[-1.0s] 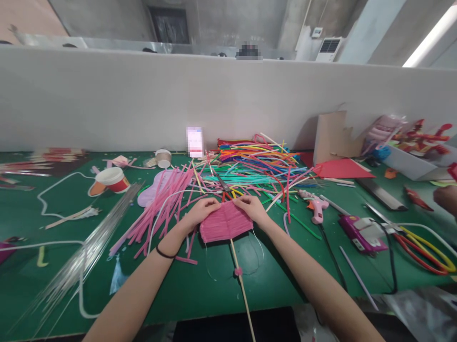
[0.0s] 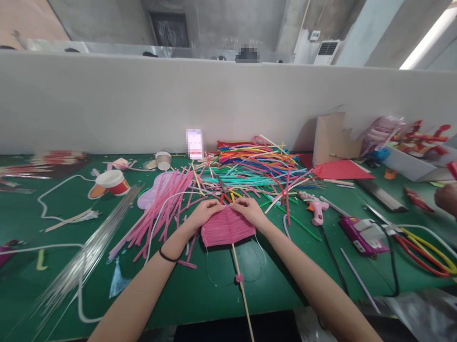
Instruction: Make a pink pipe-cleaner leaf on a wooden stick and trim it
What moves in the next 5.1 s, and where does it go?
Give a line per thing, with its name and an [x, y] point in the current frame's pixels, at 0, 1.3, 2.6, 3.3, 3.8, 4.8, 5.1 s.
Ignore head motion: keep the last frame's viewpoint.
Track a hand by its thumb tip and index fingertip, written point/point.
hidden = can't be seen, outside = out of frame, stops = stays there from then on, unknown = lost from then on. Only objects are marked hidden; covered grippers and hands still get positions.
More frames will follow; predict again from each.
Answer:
pink pipe-cleaner leaf on wooden stick: [228, 229] [233, 204] [228, 194] [227, 189] [226, 189] [227, 193] [226, 194]
left hand: [225, 207]/[222, 213] [213, 200]/[211, 206] [208, 196]/[204, 206] [211, 195]/[209, 202] stops
right hand: [231, 205]/[232, 210] [253, 193]/[256, 203] [247, 195]/[247, 207] [246, 195]/[243, 205] [246, 196]/[246, 203] [245, 196]/[243, 201] [243, 200]/[243, 197]

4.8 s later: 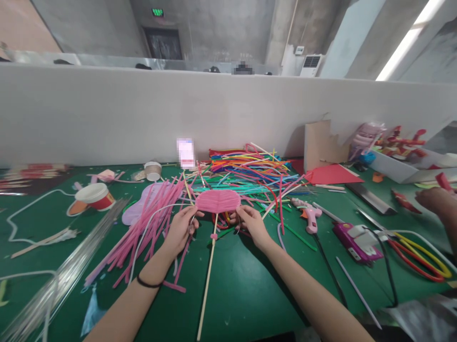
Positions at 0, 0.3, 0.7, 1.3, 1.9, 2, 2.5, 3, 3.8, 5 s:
pink pipe-cleaner leaf on wooden stick: [218, 204] [217, 205] [217, 208] [219, 215] [221, 219] [220, 219] [221, 219] [255, 191] [237, 210] [240, 203]
left hand: [199, 208]/[200, 213] [199, 207]/[199, 211] [204, 209]/[206, 213] [214, 220]/[214, 216] [215, 219]/[216, 216] [215, 218]/[217, 215] [216, 218]/[217, 213] [219, 222]/[221, 216] [178, 207]/[177, 208] [195, 197]/[205, 191]
right hand: [236, 207]/[235, 212] [235, 211]/[235, 208] [236, 211]/[237, 204] [233, 212]/[230, 211] [231, 213]/[227, 213] [230, 214]/[227, 214] [231, 214]/[227, 215] [268, 190]/[265, 191] [248, 205]/[254, 199] [255, 203]/[254, 198]

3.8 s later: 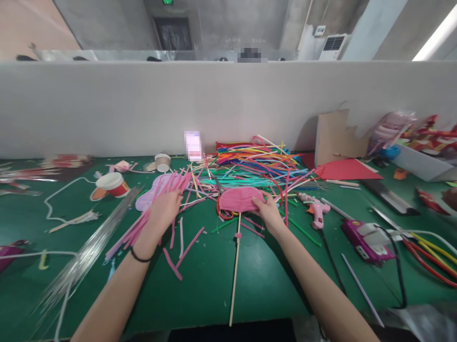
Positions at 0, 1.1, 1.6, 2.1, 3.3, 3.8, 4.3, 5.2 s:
pink pipe-cleaner leaf on wooden stick: [240, 202] [243, 195] [241, 196] [233, 202] [231, 201] [229, 203] stops
single pink pipe cleaner: hidden [172, 181] [183, 195] [199, 212] [215, 212] [215, 211] [215, 211] [216, 216]
left hand: [183, 197]/[183, 198] [198, 188]/[208, 183] [191, 200]/[202, 196] [209, 214]/[215, 211] [207, 214]/[215, 205] [206, 208]/[213, 203] [207, 207]/[210, 202] [209, 216]/[210, 215]
right hand: [251, 198]/[257, 192] [258, 196]/[258, 191] [257, 196]/[257, 191] [249, 202]/[246, 195] [249, 211]/[248, 213] [248, 211]/[247, 210] [245, 212]/[244, 212] [243, 208]/[242, 209]

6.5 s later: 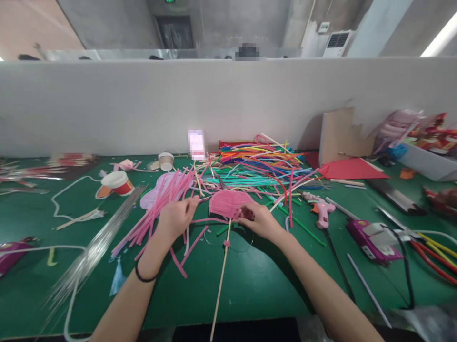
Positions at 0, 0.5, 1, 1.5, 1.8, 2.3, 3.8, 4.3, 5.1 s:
pink pipe-cleaner leaf on wooden stick: [231, 206] [232, 205] [232, 204] [232, 204] [232, 203] [231, 204] [232, 204] [233, 204] [228, 197]
single pink pipe cleaner: [216, 220] [222, 213] [221, 214] [224, 214] [225, 214] [221, 210] [227, 203] [233, 207] [229, 205]
left hand: [196, 201]/[192, 214] [213, 210]/[208, 194] [211, 206]/[205, 212] [223, 216]/[223, 208] [222, 214]/[227, 210] [224, 216]/[229, 213] [227, 212]/[226, 208] [227, 215]/[228, 212] [210, 208]/[209, 211]
right hand: [236, 221]/[236, 212] [236, 216]/[234, 218] [234, 218]/[231, 219] [235, 217]/[232, 218] [234, 218]/[230, 218] [235, 215]/[231, 217] [232, 217]/[223, 214] [231, 210]/[230, 210] [248, 197]/[249, 202]

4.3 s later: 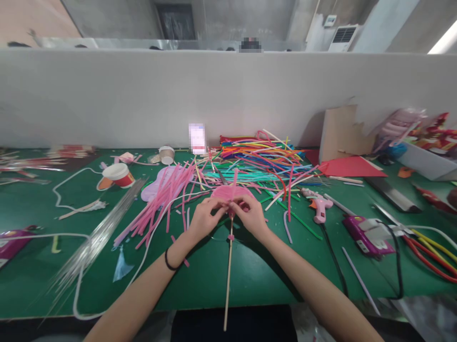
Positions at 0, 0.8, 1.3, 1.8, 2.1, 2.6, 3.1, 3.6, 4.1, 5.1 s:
pink pipe-cleaner leaf on wooden stick: [233, 198] [228, 191] [228, 189] [227, 193] [220, 200] [209, 189] [220, 197] [220, 202] [220, 202] [214, 197]
single pink pipe cleaner: [233, 200] [229, 199] [229, 198] [239, 205] [237, 207] [231, 184] [238, 182] [239, 185] [236, 182] [232, 184]
left hand: [227, 208]/[228, 206] [210, 201]/[209, 204] [211, 202]/[208, 206] [212, 193]/[207, 187] [216, 197]/[217, 193] [206, 198]/[208, 190] [217, 198]/[223, 196] [217, 200]/[221, 199] [217, 201]/[223, 199] [210, 196]/[215, 192]
right hand: [231, 203]/[230, 203] [247, 192]/[248, 196] [248, 191]/[249, 195] [240, 199]/[243, 194] [232, 215]/[236, 193] [241, 197]/[242, 196] [241, 200]/[238, 199] [242, 203]/[240, 201] [239, 206]/[235, 201] [232, 210]/[233, 212]

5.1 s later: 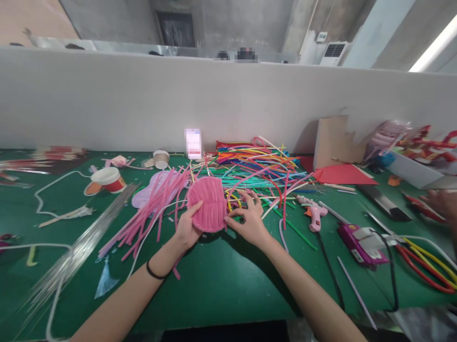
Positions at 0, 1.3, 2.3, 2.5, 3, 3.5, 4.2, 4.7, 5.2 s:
pink pipe-cleaner leaf on wooden stick: [208, 204] [197, 198] [216, 211] [196, 197] [199, 198] [200, 197] [202, 198] [207, 203] [214, 209]
single pink pipe cleaner: [228, 191] [219, 180] [245, 201] [224, 176] [216, 181] [228, 171] [230, 170] [234, 175] [250, 186]
left hand: [204, 203]/[210, 199] [192, 197]/[198, 189] [210, 221]/[208, 211] [188, 199]/[190, 192] [194, 198]/[199, 191] [196, 200]/[200, 192] [201, 201]/[203, 193] [205, 204]/[210, 199] [213, 210]/[218, 205]
right hand: [227, 218]/[229, 220] [232, 208]/[233, 221] [224, 214]/[223, 222] [229, 209]/[222, 216] [226, 213]/[222, 208] [229, 210]/[226, 212] [230, 208]/[229, 219] [236, 205]/[232, 202] [233, 208]/[230, 209]

